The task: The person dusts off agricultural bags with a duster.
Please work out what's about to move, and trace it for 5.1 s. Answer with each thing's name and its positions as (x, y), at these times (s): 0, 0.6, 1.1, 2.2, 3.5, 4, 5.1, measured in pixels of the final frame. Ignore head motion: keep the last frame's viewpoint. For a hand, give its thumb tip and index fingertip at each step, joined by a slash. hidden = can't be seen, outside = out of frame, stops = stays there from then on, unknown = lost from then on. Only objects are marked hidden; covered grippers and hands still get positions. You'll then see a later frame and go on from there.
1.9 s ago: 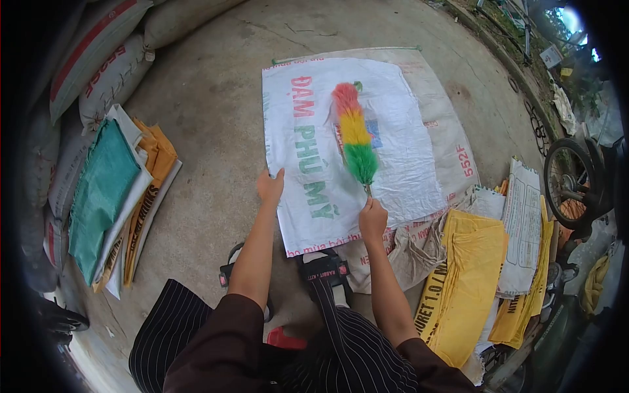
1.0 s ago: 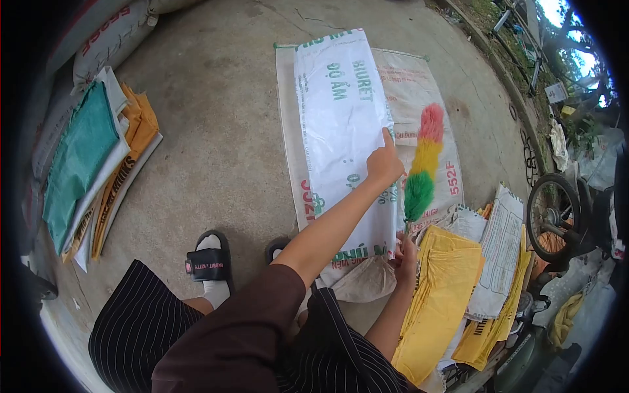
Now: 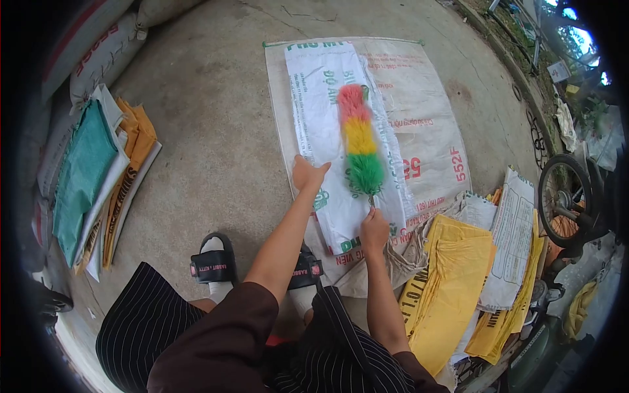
pink, yellow and green feather duster: (360, 140) (330, 107) (363, 116) (442, 123) (284, 202) (486, 197) (314, 219)
white woven bag with green print: (344, 152) (327, 159) (338, 165) (324, 147) (363, 169) (327, 177) (72, 176)
left hand: (328, 166)/(304, 162) (306, 167)/(291, 146) (309, 162)/(302, 146) (231, 156)/(230, 150) (259, 209)/(261, 207) (221, 198)/(223, 194) (42, 230)/(36, 237)
right hand: (372, 210)/(372, 217) (371, 166)/(374, 176) (395, 176)/(396, 184) (438, 170)/(437, 181) (346, 263)/(349, 269) (464, 249)/(457, 259) (297, 220)/(307, 227)

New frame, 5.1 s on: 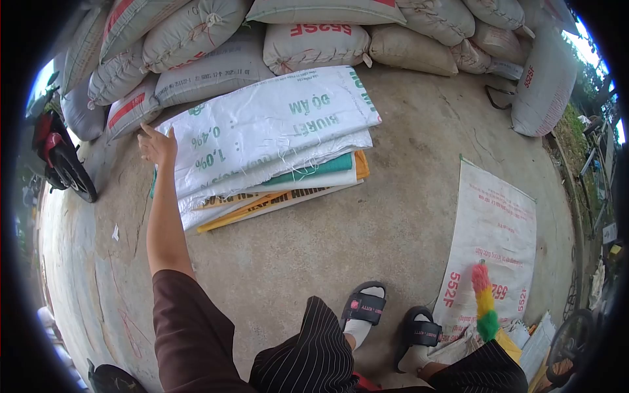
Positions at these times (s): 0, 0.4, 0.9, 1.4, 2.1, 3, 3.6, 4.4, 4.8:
pink, yellow and green feather duster: (486, 303) (473, 289) (461, 291) (511, 307) (514, 343) (504, 211) (489, 233) (576, 281) hidden
white woven bag with green print: (270, 128) (269, 136) (267, 128) (320, 137) stops
yellow URAE woven bag: (508, 345) (508, 345) (508, 345) (508, 345) (493, 383) (500, 248) (491, 258) (531, 225) (555, 263)
left hand: (170, 130)/(151, 127) (250, 180)/(261, 186) (217, 167)/(217, 179) (373, 278)/(369, 276) (412, 316)/(406, 319) (427, 243)/(423, 247) (430, 251)/(430, 245) (506, 140)/(503, 138) (487, 178)/(485, 159)
right hand: (477, 300)/(474, 306) (475, 282)/(475, 288) (453, 267)/(453, 272) (479, 355)/(476, 359) (494, 377)/(494, 380) (495, 267)/(494, 271) (472, 294)/(473, 294) (543, 277)/(543, 277) (570, 313)/(573, 304)

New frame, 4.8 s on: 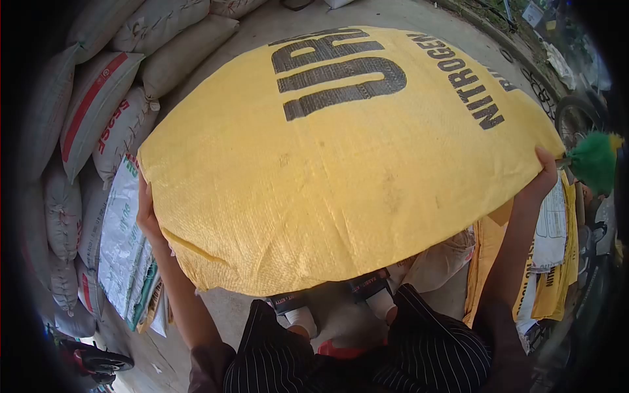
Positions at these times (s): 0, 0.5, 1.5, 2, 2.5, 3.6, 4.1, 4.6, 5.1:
pink, yellow and green feather duster: (607, 152) (478, 210) (556, 209) (445, 140) (438, 127) (315, 186) (263, 227) (290, 193) (422, 155)
yellow URAE woven bag: (339, 157) (307, 235) (372, 189) (343, 188) (339, 175) (337, 172) stops
left hand: (155, 186)/(151, 166) (169, 278)/(170, 263) (238, 224)/(244, 223) (216, 274)/(217, 274) (260, 242)/(261, 231) (248, 268)/(251, 271) (247, 270)/(249, 272) (240, 266)/(244, 269) (240, 263)/(240, 267)
right hand: (538, 149)/(532, 129) (455, 236)/(443, 243) (512, 229)/(510, 233) (460, 194)/(462, 199) (447, 206)/(446, 207) (377, 201)/(383, 202) (332, 205)/(333, 203) (362, 207)/(369, 210) (439, 208)/(439, 212)

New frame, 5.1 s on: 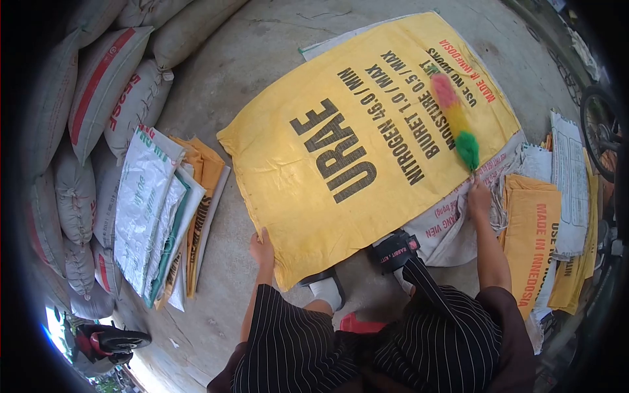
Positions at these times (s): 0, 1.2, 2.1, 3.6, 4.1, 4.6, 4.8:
pink, yellow and green feather duster: (457, 122) (352, 174) (384, 74) hidden hidden (572, 116) (557, 103)
yellow URAE woven bag: (366, 138) (364, 145) (338, 156) (296, 109) (379, 135) (384, 150) (372, 156)
left hand: (263, 231)/(263, 235) (220, 254)/(222, 251) (211, 262)/(212, 261) (128, 265)/(119, 255) (201, 247)/(196, 236) (239, 258)/(240, 249) (249, 261)/(252, 254)
right hand: (473, 179)/(472, 183) (421, 194)/(428, 195) (434, 124)/(435, 124) (446, 46)/(438, 37) (514, 104)/(514, 101) (548, 155)/(537, 159) (526, 169)/(517, 175)

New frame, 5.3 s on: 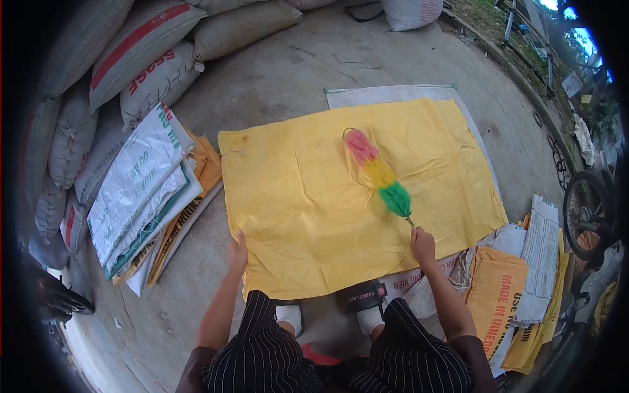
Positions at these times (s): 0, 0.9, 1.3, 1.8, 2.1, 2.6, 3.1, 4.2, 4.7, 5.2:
pink, yellow and green feather duster: (379, 175) (262, 196) (437, 149) (469, 161) (457, 138) (485, 152) (312, 278) (487, 216) (481, 223) (421, 203)
yellow URAE woven bag: (354, 196) (353, 193) (355, 199) (363, 200) (360, 199) (357, 198) (367, 193) (362, 198) (362, 201) (369, 193)
left hand: (246, 235)/(243, 242) (245, 250)/(244, 248) (241, 253)/(241, 251) (228, 249)/(226, 247) (225, 251)/(224, 250) (223, 251)/(227, 252) (237, 246)/(242, 251) (231, 265)/(232, 270) (223, 259)/(224, 265) (249, 229)/(252, 221)
right hand: (411, 230)/(414, 237) (327, 213)/(336, 216) (438, 200)/(436, 209) (473, 206)/(471, 213) (466, 193)/(465, 199) (475, 203)/(471, 208) (384, 281)/(390, 281) (475, 265)/(471, 270) (474, 274)/(471, 279) (448, 261)/(446, 269)

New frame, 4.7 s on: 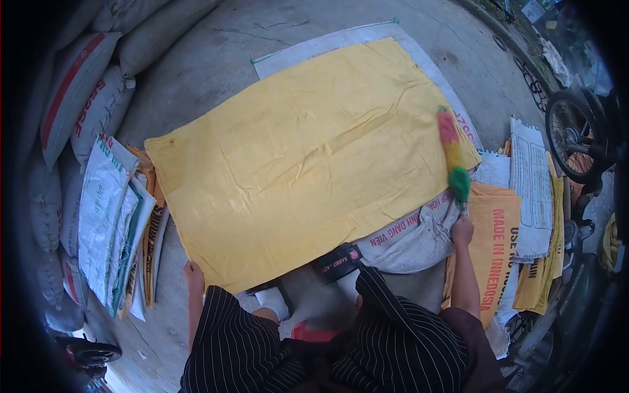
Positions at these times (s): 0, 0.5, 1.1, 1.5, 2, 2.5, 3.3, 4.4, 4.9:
pink, yellow and green feather duster: (454, 157) (376, 149) (405, 141) (428, 136) (396, 124) (444, 63) (281, 157) (364, 131) (361, 106)
yellow URAE woven bag: (314, 162) (309, 153) (268, 107) (280, 135) (295, 147) (302, 146) (255, 160) (308, 141) (116, 119)
left hand: (193, 261)/(197, 266) (197, 226)/(200, 218) outside (377, 111)/(352, 85) (276, 180)/(274, 166) (250, 196)/(252, 200) (212, 151)/(210, 128) (284, 138)/(290, 139) (62, 144)/(67, 129)
right hand: (458, 215)/(457, 220) (422, 208)/(422, 216) (325, 218)/(328, 231) (412, 195)/(401, 211) (390, 189)/(390, 190) (404, 158)/(403, 157) (328, 213)/(332, 225) (381, 205)/(379, 218) (385, 205)/(388, 219)

